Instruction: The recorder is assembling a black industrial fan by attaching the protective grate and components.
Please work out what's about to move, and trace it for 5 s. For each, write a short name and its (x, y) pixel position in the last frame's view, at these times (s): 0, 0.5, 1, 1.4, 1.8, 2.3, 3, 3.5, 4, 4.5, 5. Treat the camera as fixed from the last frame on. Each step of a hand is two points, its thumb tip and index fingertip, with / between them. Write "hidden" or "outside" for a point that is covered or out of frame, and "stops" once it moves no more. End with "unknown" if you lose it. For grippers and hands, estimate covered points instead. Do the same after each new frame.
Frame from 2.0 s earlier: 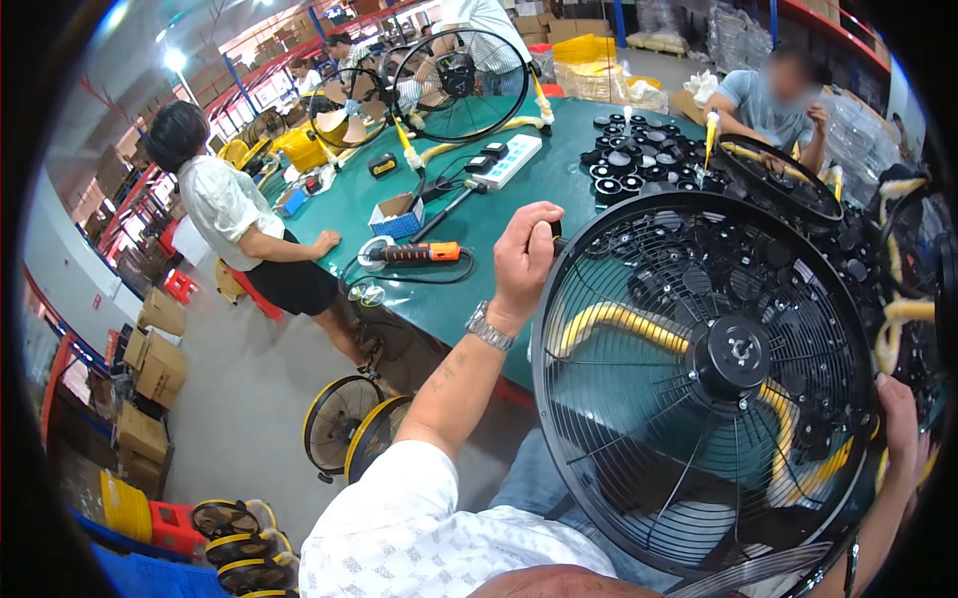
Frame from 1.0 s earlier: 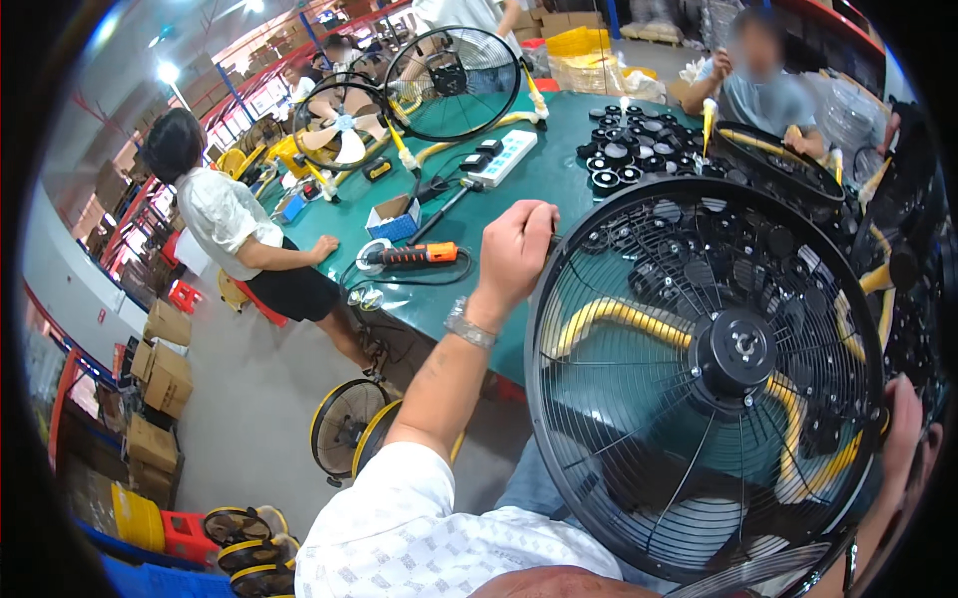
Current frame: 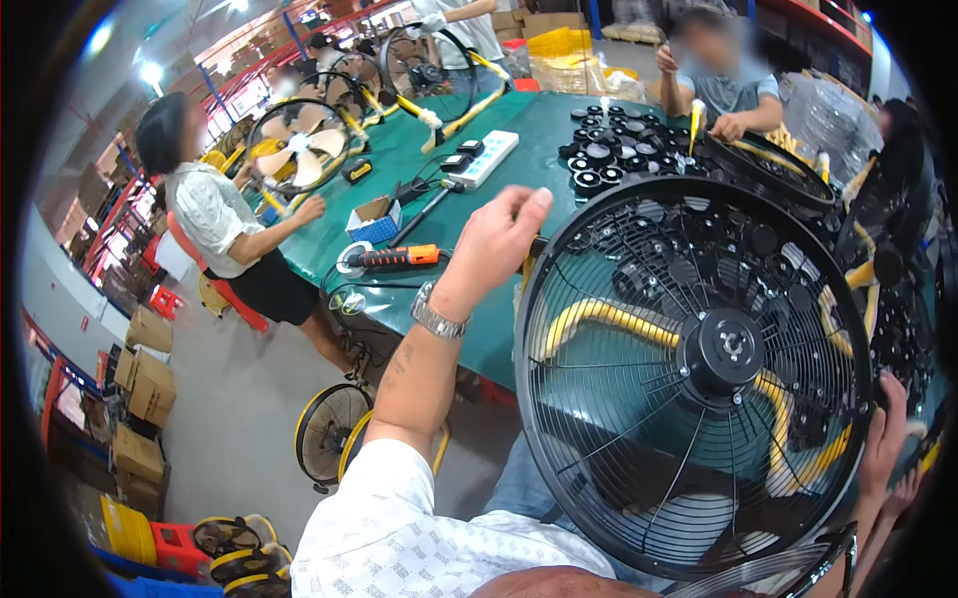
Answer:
black fan with yellow stand: (698, 374) (700, 378) (698, 375) (698, 379) (696, 378) (699, 373) (700, 373) (705, 379) (709, 384) (725, 387) (705, 372)
black fan knob: (530, 244) (521, 241) (528, 236) (531, 233) (532, 242) (533, 244) (526, 236) (522, 249) (504, 235) (492, 233) (523, 245)
left hand: (528, 202)/(532, 212) (516, 199)/(529, 194) (516, 210)/(530, 199) (519, 221)/(536, 214) (534, 208)/(539, 216) (536, 204)/(543, 210) (523, 221)/(535, 215) (528, 196)/(540, 219) (503, 197)/(516, 202) (495, 210)/(513, 203) (513, 208)/(537, 206)
right hand: (885, 405)/(884, 386) (885, 406)/(888, 384) (890, 377)/(887, 375) (879, 369)/(873, 386) (886, 392)/(880, 391) (886, 405)/(882, 393) (881, 372)/(874, 385) (886, 400)/(884, 383) (889, 404)/(889, 374) (888, 413)/(889, 384) (890, 415)/(894, 385)

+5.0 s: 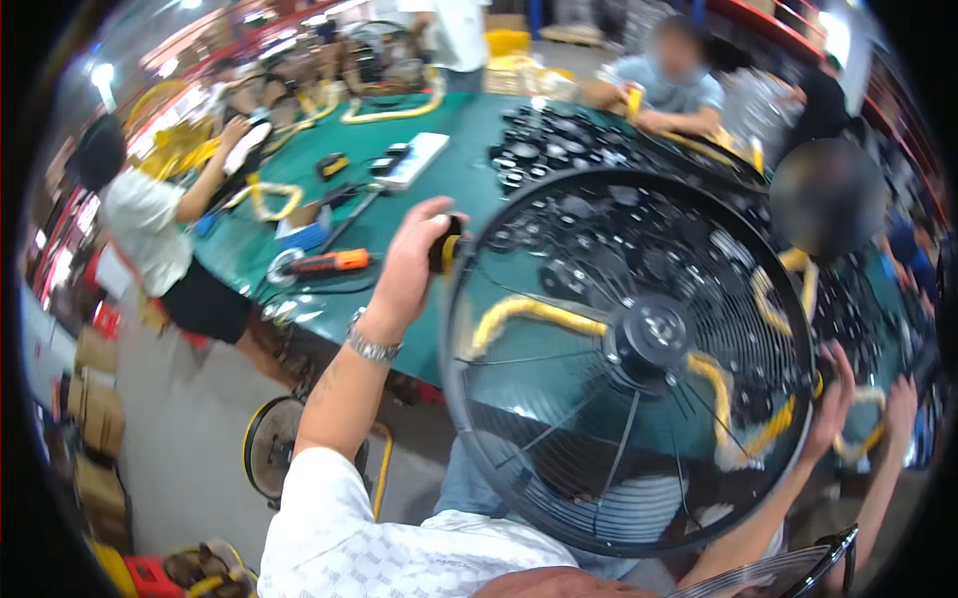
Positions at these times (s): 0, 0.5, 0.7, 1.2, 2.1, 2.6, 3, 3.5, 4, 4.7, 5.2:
black fan knob: (445, 247) (461, 216) (456, 220) (462, 216) (460, 222) (466, 218) (463, 219) (455, 219) (458, 215) (434, 215) (426, 203)
black fan knob: (823, 380) (813, 395) (816, 400) (812, 402) (818, 397) (817, 398) (817, 402) (818, 404) (813, 410) (804, 402) (802, 414)
left hand: (433, 211)/(458, 207) (451, 190)/(469, 193) (455, 184)/(477, 189) (453, 188)/(474, 196) (457, 184)/(476, 183) (467, 185)/(477, 201) (463, 185)/(475, 199) (452, 180)/(472, 184) (451, 190)/(468, 191) (444, 182)/(449, 193) (428, 173)/(449, 180)
right hand: (837, 385)/(837, 358) (836, 385)/(823, 376) (826, 419)/(832, 381) (831, 366)/(811, 376) (847, 365)/(835, 356) (824, 403)/(827, 384) (825, 408)/(825, 386) (848, 376)/(839, 358) (817, 379)/(807, 385) (808, 400)/(813, 380) (828, 379)/(827, 365)

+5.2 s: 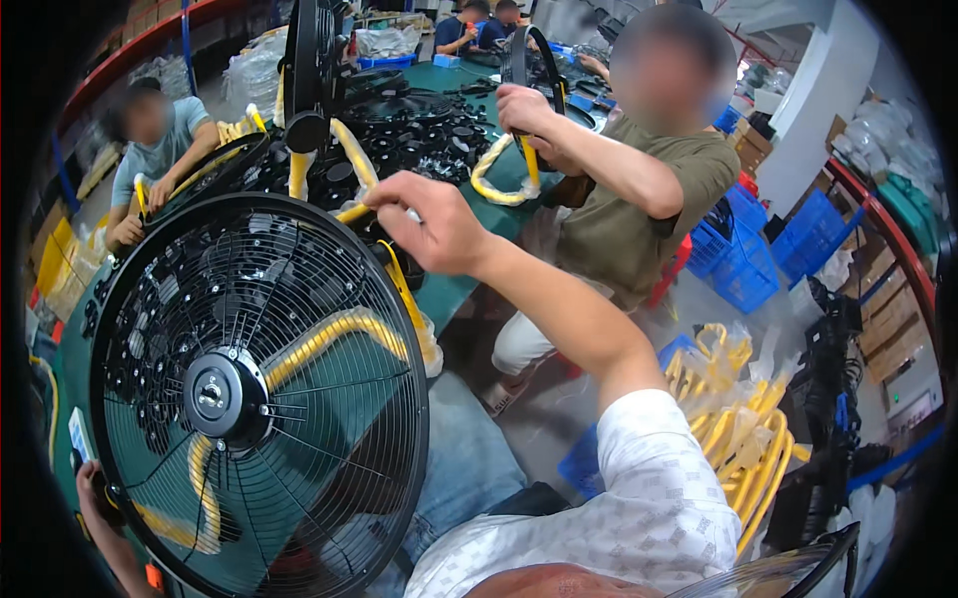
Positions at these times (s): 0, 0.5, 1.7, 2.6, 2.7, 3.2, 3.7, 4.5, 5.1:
black fan with yellow stand: (254, 396) (259, 400) (252, 404) (257, 401) (255, 399) (250, 401) (228, 422) stops
black fan knob: (398, 260) (399, 253) (393, 247) (392, 245) (395, 244) (397, 247) (398, 236) (405, 225) (413, 220)
right hand: (381, 213)/(371, 205) (367, 241)/(364, 245) (384, 254)/(374, 217) (381, 247)/(373, 225) (385, 241)/(375, 226) (387, 245)/(379, 227) (410, 232)/(395, 211) (420, 230)/(407, 204) (425, 228)/(415, 199)

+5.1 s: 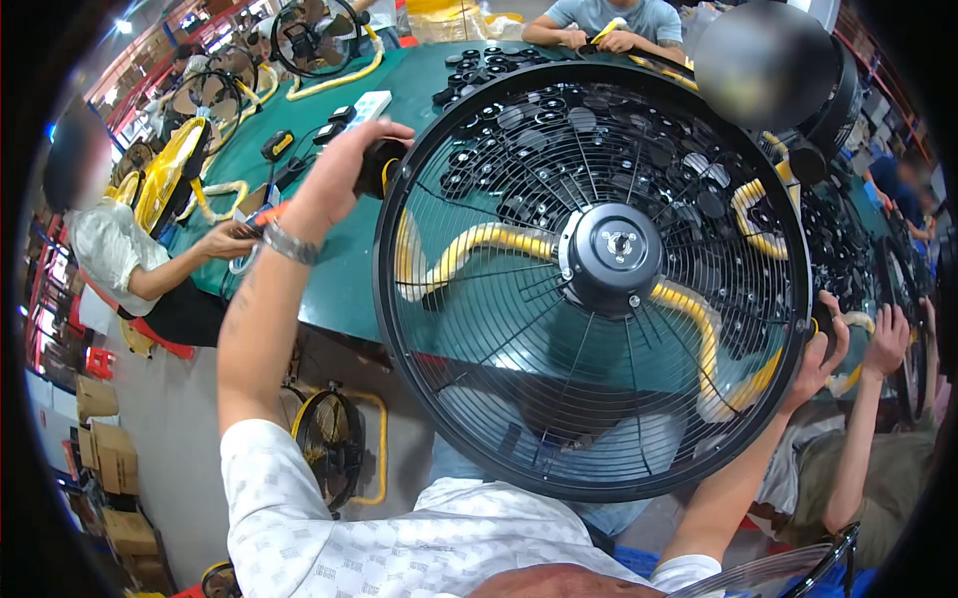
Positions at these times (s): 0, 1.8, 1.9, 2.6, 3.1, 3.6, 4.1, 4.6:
black fan with yellow stand: (596, 278) (653, 291) (617, 274) stops
black fan knob: (380, 167) hidden (355, 155) (361, 164) (364, 161) (369, 163) (358, 165) (352, 161)
black fan knob: (822, 326) (809, 332) (809, 332) (810, 336) (803, 334) (805, 333) (815, 330) (812, 329)
right hand: (821, 341)/(837, 316) (795, 329)/(822, 312) (794, 327)/(819, 312) (799, 332)/(823, 313) (815, 288)/(798, 297) (815, 293)/(799, 299) (814, 320)/(819, 298) (807, 323)/(820, 302)

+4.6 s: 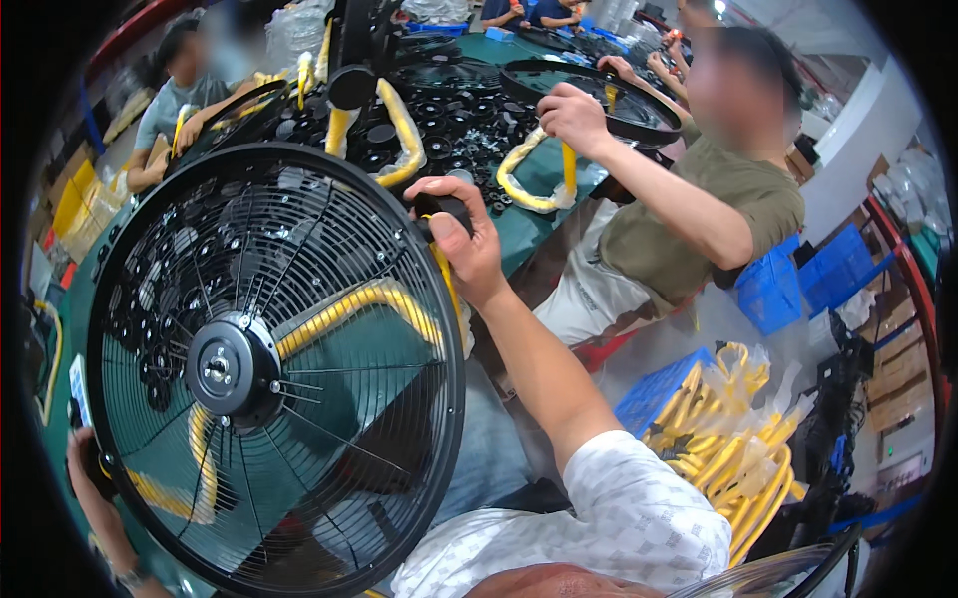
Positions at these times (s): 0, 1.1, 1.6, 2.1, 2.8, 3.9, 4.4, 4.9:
black fan with yellow stand: (266, 371) (266, 367) (283, 367) (252, 394) (240, 393) (244, 389) (235, 394) (229, 403)
black fan knob: (97, 465) (95, 454) (100, 459) (106, 465) (111, 453) stops
black fan knob: (443, 218) (435, 216) (435, 217) (453, 200) (460, 192) (460, 187) (457, 191) (456, 207)
left hand: (76, 439)/(91, 429) (95, 449)/(81, 425) unknown
right hand: (432, 221)/(428, 191) (424, 221)/(419, 190) (413, 222)/(416, 187) (456, 212)/(439, 181) (476, 197)/(455, 165) (454, 210)/(460, 185) (479, 197)/(461, 161) (459, 202)/(435, 183)

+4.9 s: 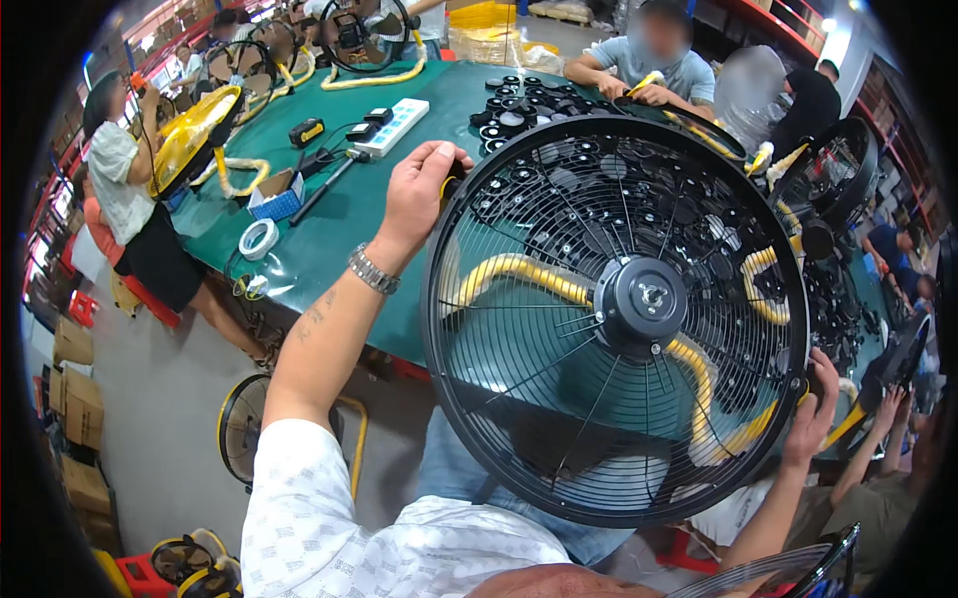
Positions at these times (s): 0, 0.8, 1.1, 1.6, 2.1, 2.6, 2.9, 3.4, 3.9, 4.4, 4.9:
black fan with yellow stand: (621, 317) (639, 328) (640, 323) (617, 320) (627, 290) (652, 249) (655, 248) (476, 215) (364, 190) (393, 130) (419, 94)
black fan knob: (451, 182) (434, 177) (430, 185) (435, 184) (433, 185) (433, 183) (428, 172) (359, 124) hidden hidden hidden
black fan knob: (811, 392) (800, 392) (807, 388) (808, 388) (811, 389) (811, 393) (818, 401) (560, 395) (303, 348) (298, 191) (339, 126)
left hand: (445, 147)/(462, 156) (427, 142)/(449, 151) (453, 140)/(458, 175) (430, 156)/(428, 136) (527, 396)/(540, 362) (551, 341)/(560, 326) (527, 358)/(538, 342) (483, 464)/(470, 402) (340, 359)/(315, 341) (332, 215)/(322, 213) (362, 151)/(347, 151)
right hand: (817, 392)/(816, 366) (814, 353)/(795, 359) (810, 385)/(814, 364) (799, 421)/(766, 390) (782, 416)/(761, 387) (774, 422)/(749, 409) (757, 424)/(754, 413) (469, 431)/(466, 412) (397, 399)/(402, 364) (604, 386)/(617, 370) (604, 394)/(612, 381)

